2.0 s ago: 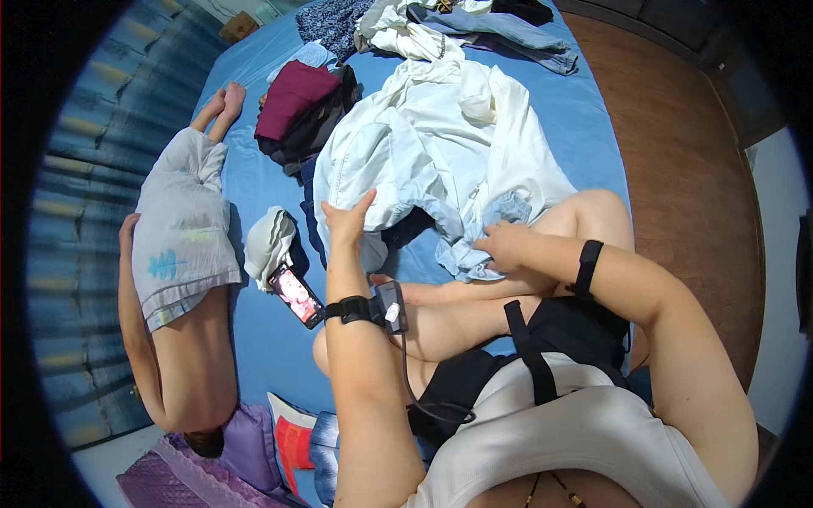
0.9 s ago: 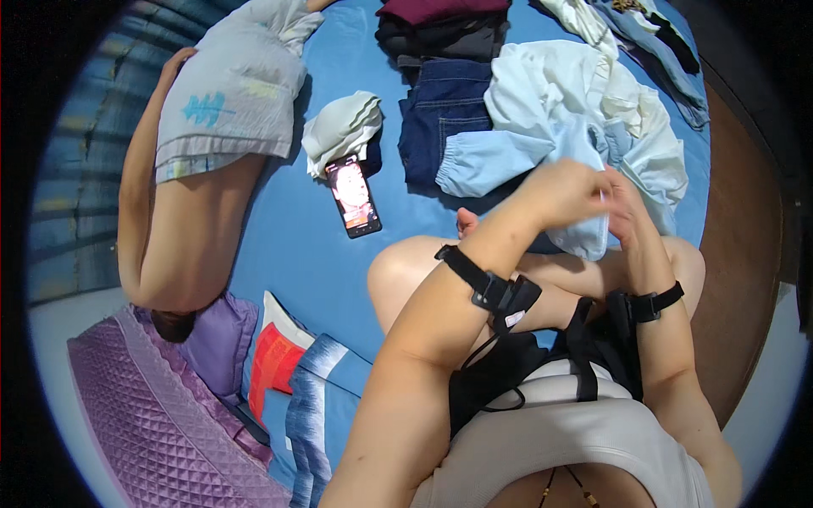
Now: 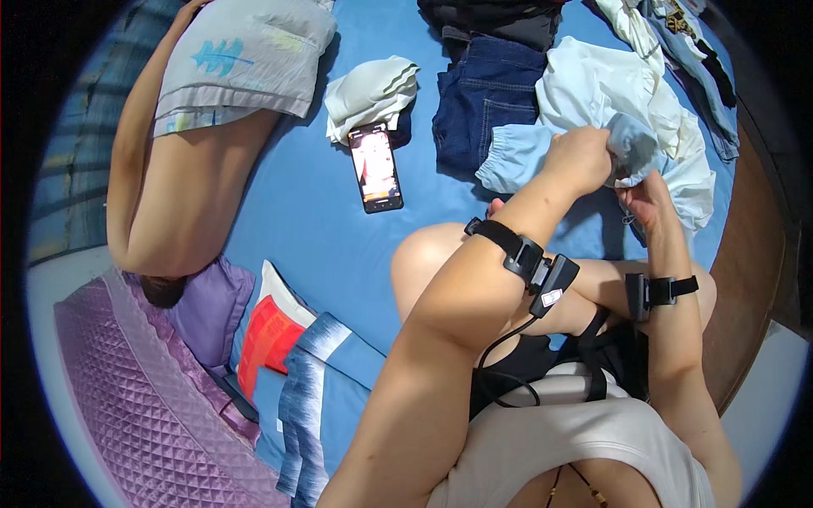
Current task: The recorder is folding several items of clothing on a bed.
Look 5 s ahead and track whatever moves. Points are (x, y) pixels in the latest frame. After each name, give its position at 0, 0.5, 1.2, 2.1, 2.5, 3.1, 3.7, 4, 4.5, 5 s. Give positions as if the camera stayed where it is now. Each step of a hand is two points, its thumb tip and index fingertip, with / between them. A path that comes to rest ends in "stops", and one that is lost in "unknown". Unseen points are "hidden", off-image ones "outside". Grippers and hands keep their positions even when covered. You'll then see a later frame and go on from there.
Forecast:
white and light blue hooded jacket: (614, 124) (608, 109) (606, 138) (612, 150) (613, 146) (632, 133) (629, 137) (618, 134) (617, 131) (631, 131)
left hand: (609, 150)/(607, 148) (612, 121)/(623, 121) (629, 195)/(616, 194) (579, 185)/(561, 168) (610, 178)/(618, 157) (607, 199)/(598, 153) (605, 176)/(606, 135) (539, 110)/(509, 60) (427, 50)/(424, 49) (527, 84)/(486, 41)
right hand: (633, 156)/(623, 151) (601, 148)/(599, 135) (570, 314)/(575, 290) (625, 139)/(631, 129) (646, 142)/(654, 127) unknown

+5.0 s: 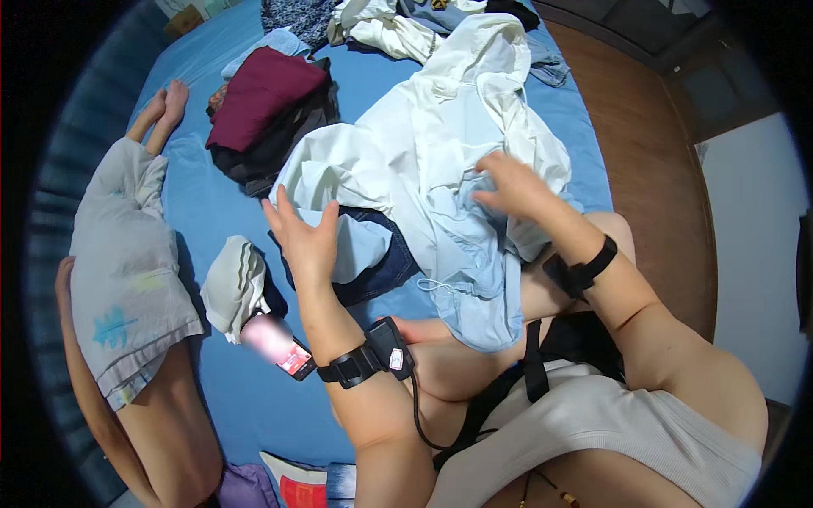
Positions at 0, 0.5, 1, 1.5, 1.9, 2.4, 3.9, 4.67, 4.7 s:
white and light blue hooded jacket: (451, 165) (459, 162) (465, 171) (471, 168) (482, 169) (461, 168) (468, 174) (478, 164) (477, 163)
left hand: (336, 204)/(282, 186) (529, 237)/(500, 188) (586, 282)/(584, 272) (518, 256)/(510, 231) (534, 266)/(538, 267) (504, 253)/(490, 220) (219, 240)/(205, 228) (408, 233)/(402, 230) (422, 232)/(415, 224)
right hand: (479, 196)/(481, 172) (567, 152)/(546, 146) (642, 131)/(632, 124) (579, 243)/(572, 232) (586, 185)/(583, 184) (515, 173)/(533, 171) (467, 289)/(444, 243) (430, 160)/(423, 170) (428, 151)/(419, 160)

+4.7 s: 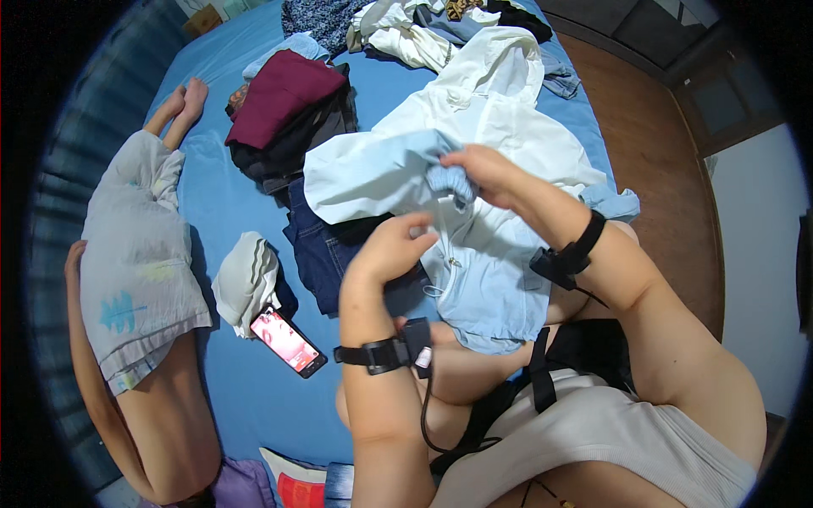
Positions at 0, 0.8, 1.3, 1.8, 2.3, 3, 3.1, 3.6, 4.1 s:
white and light blue hooded jacket: (489, 171) (494, 179) (493, 180) (501, 182) (504, 179) (505, 200) (491, 200) (537, 209) (550, 260)
left hand: (434, 237)/(427, 230) (420, 220)/(410, 192) (534, 331)/(534, 277) (481, 292)/(477, 275) (496, 331)/(504, 295) (540, 265)/(528, 229) (510, 270)/(488, 230) (442, 305)/(435, 296) (462, 426)/(459, 419)
right hand: (441, 158)/(433, 167) (600, 167)/(602, 152) (612, 245)/(611, 238) (625, 233)/(624, 248) (696, 146)/(689, 147) (548, 287)/(541, 248) (565, 242)/(561, 216) (646, 199)/(638, 173) (639, 327)/(642, 309)

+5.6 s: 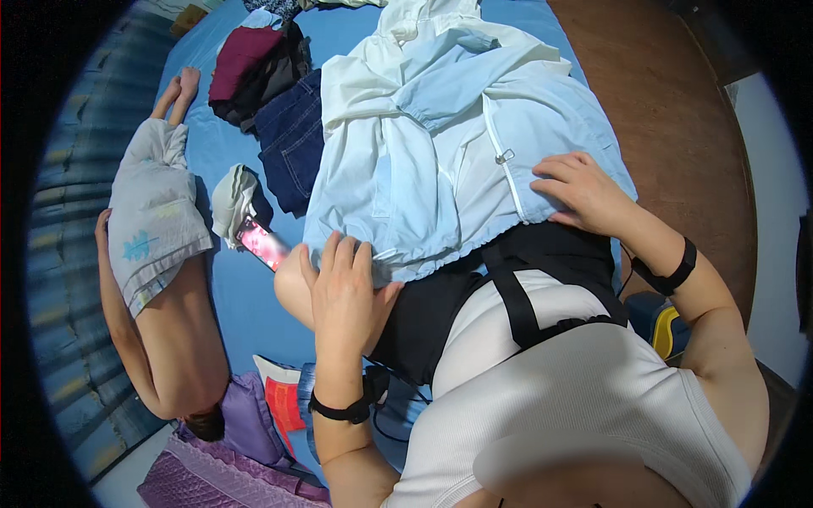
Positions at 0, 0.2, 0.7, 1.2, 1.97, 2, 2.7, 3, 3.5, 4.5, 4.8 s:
left hand: (389, 288)/(370, 243) (429, 245)/(435, 203) (432, 204)/(427, 201) (455, 216)/(447, 214) (503, 154)/(500, 172) (503, 154)/(501, 171) (502, 145)/(505, 155) (501, 146)/(513, 156) stops
right hand: (559, 216)/(539, 186) (536, 218)/(520, 190) (537, 205)/(522, 190) (541, 177)/(533, 168) (509, 180)/(519, 167) (510, 180)/(520, 167) (522, 166)/(518, 159) (513, 150)/(514, 142) (510, 166)/(512, 159) (518, 156)/(518, 148) (516, 163)/(515, 154)

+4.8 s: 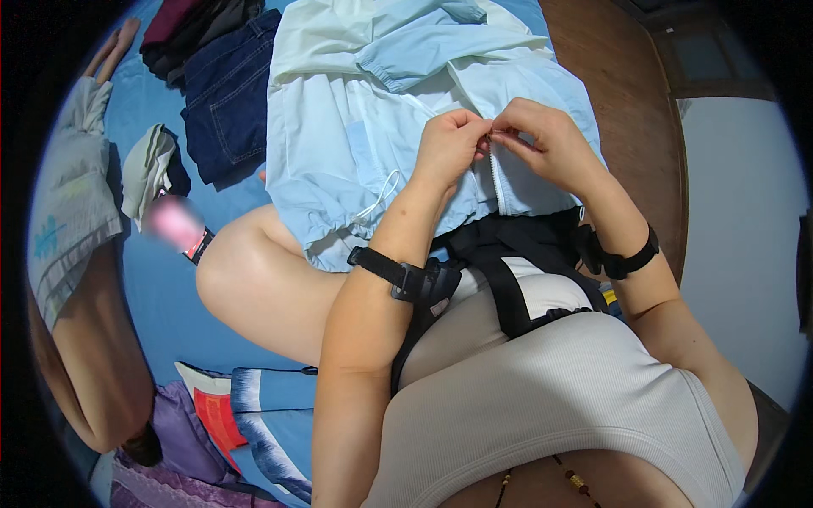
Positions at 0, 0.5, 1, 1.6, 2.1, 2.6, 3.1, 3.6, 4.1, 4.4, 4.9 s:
left hand: (488, 120)/(491, 131) (503, 101)/(499, 89) (502, 98)/(502, 80) (527, 137)/(526, 134) (520, 135)/(520, 138) (503, 120)/(502, 126) (512, 130)/(513, 130) (506, 123)/(508, 120) (505, 118)/(509, 116) (507, 118)/(513, 116) (511, 127)/(513, 127)
right hand: (501, 141)/(502, 131) (530, 84)/(523, 92) (546, 96)/(536, 108) (542, 114)/(532, 124) (543, 128)/(533, 132) (514, 174)/(545, 152) (551, 130)/(540, 131) (556, 121)/(545, 121) (529, 107)/(512, 107) (527, 109)/(510, 103) (516, 106)/(511, 109)

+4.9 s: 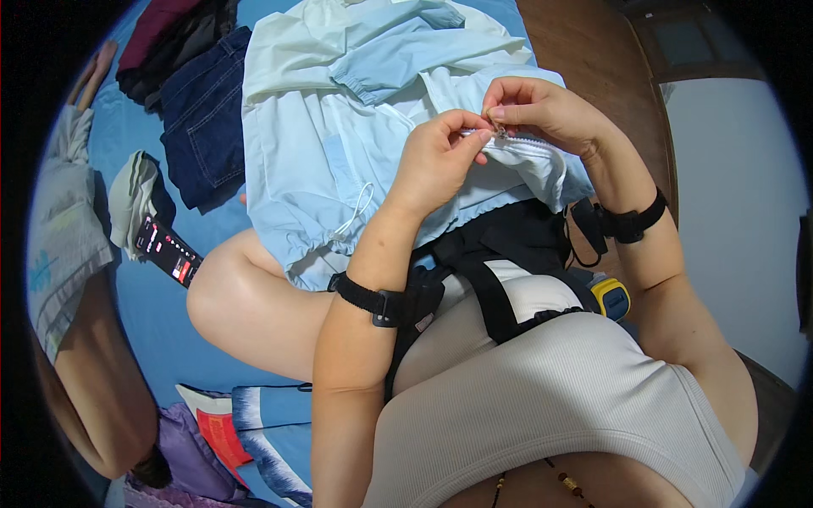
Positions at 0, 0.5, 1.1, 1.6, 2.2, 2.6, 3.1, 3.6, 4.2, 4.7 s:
white and light blue hooded jacket: (398, 108) (398, 108) (403, 105) (433, 115) (440, 112) (422, 115) (420, 113) (434, 101) (424, 101) (421, 104)
left hand: (489, 133)/(491, 132) (463, 118)/(464, 118) (415, 122)/(405, 115) (495, 184)/(493, 206) (504, 183)/(499, 193) (445, 220)/(454, 241) (426, 190)/(430, 197) (438, 167)/(446, 165) (439, 170)/(451, 170) (447, 174)/(453, 172)
right hand: (493, 112)/(488, 115) (533, 125)/(527, 129) (534, 122)/(524, 129) (523, 187)/(513, 185) (515, 200)/(496, 213) (531, 162)/(516, 166) (507, 195)/(490, 199) (490, 193)/(467, 194) (480, 184)/(462, 182) (472, 168)/(464, 192)

